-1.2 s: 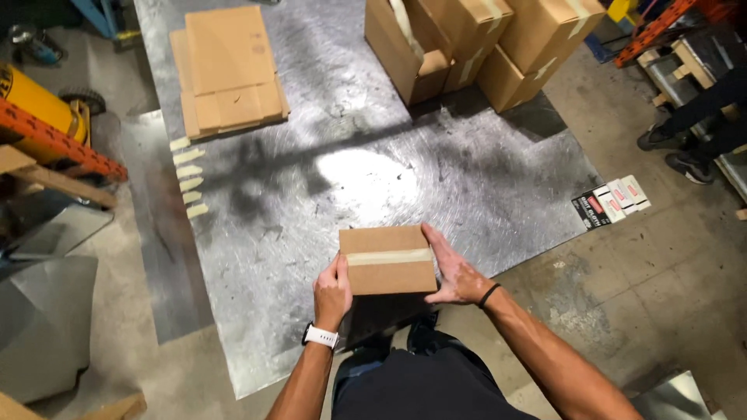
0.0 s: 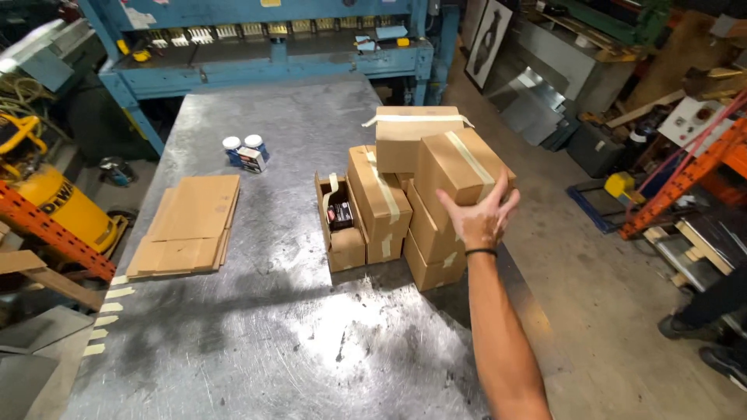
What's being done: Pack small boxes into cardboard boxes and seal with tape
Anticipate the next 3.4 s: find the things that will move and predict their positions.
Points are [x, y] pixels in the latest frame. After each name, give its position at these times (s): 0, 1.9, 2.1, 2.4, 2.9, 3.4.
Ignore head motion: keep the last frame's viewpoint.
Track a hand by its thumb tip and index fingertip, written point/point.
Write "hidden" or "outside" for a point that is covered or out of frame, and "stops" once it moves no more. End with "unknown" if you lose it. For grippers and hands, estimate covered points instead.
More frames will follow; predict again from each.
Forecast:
small taped cardboard box: [465, 169] hidden [450, 193] stops
long cardboard box: [198, 208] [179, 203] [141, 210] [136, 364] outside outside
right hand: [438, 197]/[502, 170] [222, 218]/[225, 212] [214, 240]/[224, 234] [281, 356]/[268, 343] outside/[307, 408] outside

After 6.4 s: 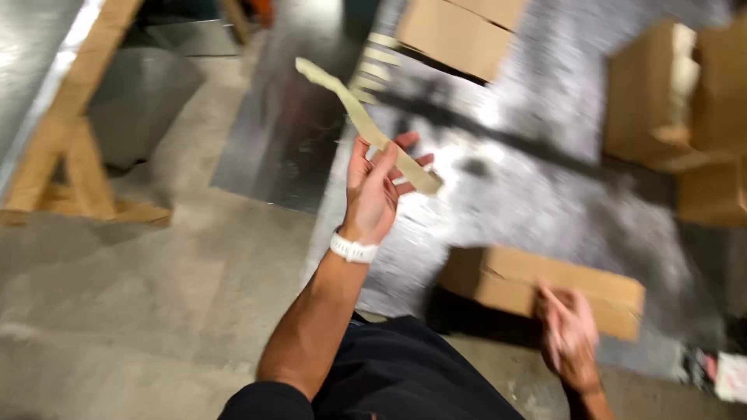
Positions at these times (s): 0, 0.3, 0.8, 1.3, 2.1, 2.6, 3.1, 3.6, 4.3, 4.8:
long cardboard box: [549, 292] [554, 294] [564, 306] [558, 300] [545, 288] [538, 282] [547, 287] [541, 286] [551, 291] [551, 287]
masking tape strip: [366, 126] [522, 255] [528, 267] [534, 267] [561, 276] [554, 273] [552, 272] [536, 266] [542, 273] [540, 271]
left hand: [393, 147]/[390, 137] [566, 284]/[546, 258] [543, 271]/[522, 257] [511, 258]/[499, 249] [503, 258]/[498, 252] [490, 257]/[487, 247] [496, 252]/[496, 250] [485, 245]/[475, 246] [507, 264]/[492, 265] [484, 257]/[473, 261]
right hand: [553, 309]/[544, 286] [617, 272]/[543, 271] [560, 297]/[560, 303] [620, 309]/[610, 312] [643, 303]/[633, 312] [636, 302]/[629, 312] [629, 300]/[622, 309] [618, 295]/[612, 303] [622, 295]/[616, 304] [617, 292]/[609, 299]

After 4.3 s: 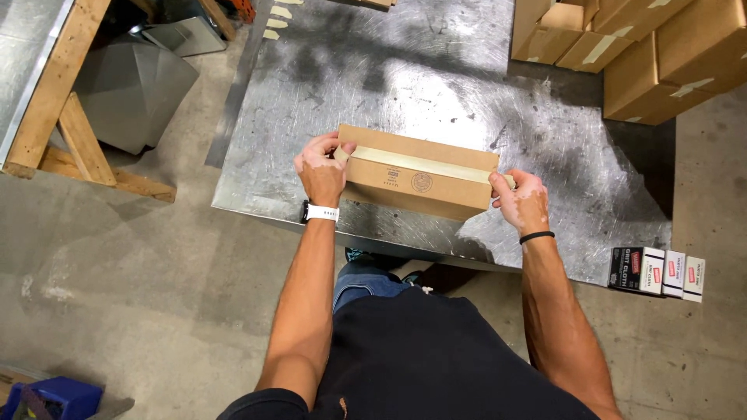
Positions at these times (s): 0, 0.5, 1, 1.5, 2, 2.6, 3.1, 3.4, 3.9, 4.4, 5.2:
long cardboard box: [414, 173] [418, 172] [415, 172] [420, 175] [422, 177] [449, 153] [450, 183] [441, 183] [432, 183] [445, 188] [438, 192]
black and white grit cloth box: [636, 270] [636, 270] [636, 270] [636, 270] [636, 270] [636, 270] [636, 270] [636, 270] [660, 273] [701, 227] [434, 189]
left hand: [356, 144]/[344, 147] [337, 140]/[328, 145] [345, 146]/[343, 159] [353, 144]/[343, 168] [348, 140]/[343, 166] [329, 142]/[365, 142] [393, 172]/[373, 160] [387, 181]/[384, 164] [372, 185]/[376, 172] [379, 188]/[379, 177] [359, 199]/[356, 177]
right hand: [494, 176]/[494, 188] [495, 176]/[493, 187] [498, 175]/[494, 198] [389, 214]/[393, 162] [480, 194]/[511, 175] [582, 191]/[542, 174] [539, 202]/[535, 213] [604, 247]/[621, 248] [626, 283]/[643, 282] [642, 236]/[658, 230] [441, 196]/[451, 185]

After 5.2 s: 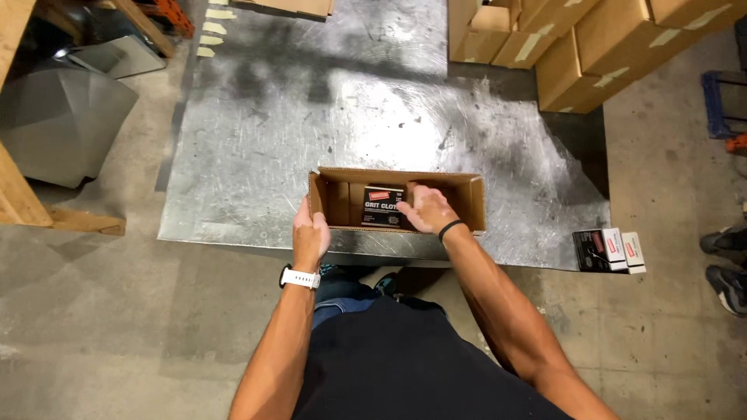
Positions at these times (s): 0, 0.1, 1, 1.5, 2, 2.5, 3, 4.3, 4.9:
long cardboard box: [397, 201] [398, 200] [399, 191] [368, 174] [352, 167] [353, 175] [397, 190] [368, 171] [367, 172]
masking tape strip: [205, 52] [205, 52] [205, 52] [205, 52] [205, 52] [205, 52] [192, 69] [324, 157] [320, 150]
left hand: [318, 217]/[313, 195] [320, 217]/[315, 193] [368, 195]/[327, 162] [321, 171]/[314, 150] [252, 135]/[263, 134] [209, 96]/[228, 112] [202, 87]/[204, 89] [316, 146]/[304, 148] [300, 144]/[300, 137]
right hand: [400, 204]/[409, 192] [404, 208]/[412, 203] [419, 205]/[454, 163] [359, 188]/[375, 160] [327, 183]/[326, 160] [341, 196]/[349, 186] [381, 216]/[393, 203] [349, 167]/[353, 169] [387, 171]/[389, 173]

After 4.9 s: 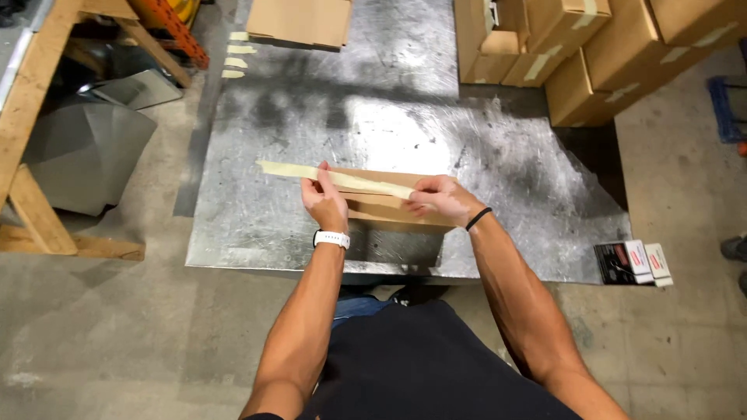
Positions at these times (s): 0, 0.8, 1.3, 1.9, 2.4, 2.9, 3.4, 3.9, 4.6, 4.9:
masking tape strip: [344, 181] [391, 190] [392, 192] [392, 196] [388, 193] [381, 190] stops
left hand: [321, 174]/[321, 167] [363, 185]/[356, 168] [367, 188]/[366, 191] [367, 189]/[366, 193] [369, 186]/[364, 187] [346, 184]/[335, 182] [338, 181]/[307, 181] [328, 181]/[315, 180] [317, 185]/[316, 187] [316, 184]/[317, 186]
right hand: [407, 196]/[409, 198] [462, 195]/[465, 202] [467, 197]/[467, 202] [455, 204]/[452, 221] [397, 222]/[416, 183] [401, 226]/[416, 182] [401, 228]/[417, 183] [402, 228]/[419, 184] [359, 239]/[365, 191] [425, 231]/[440, 186]

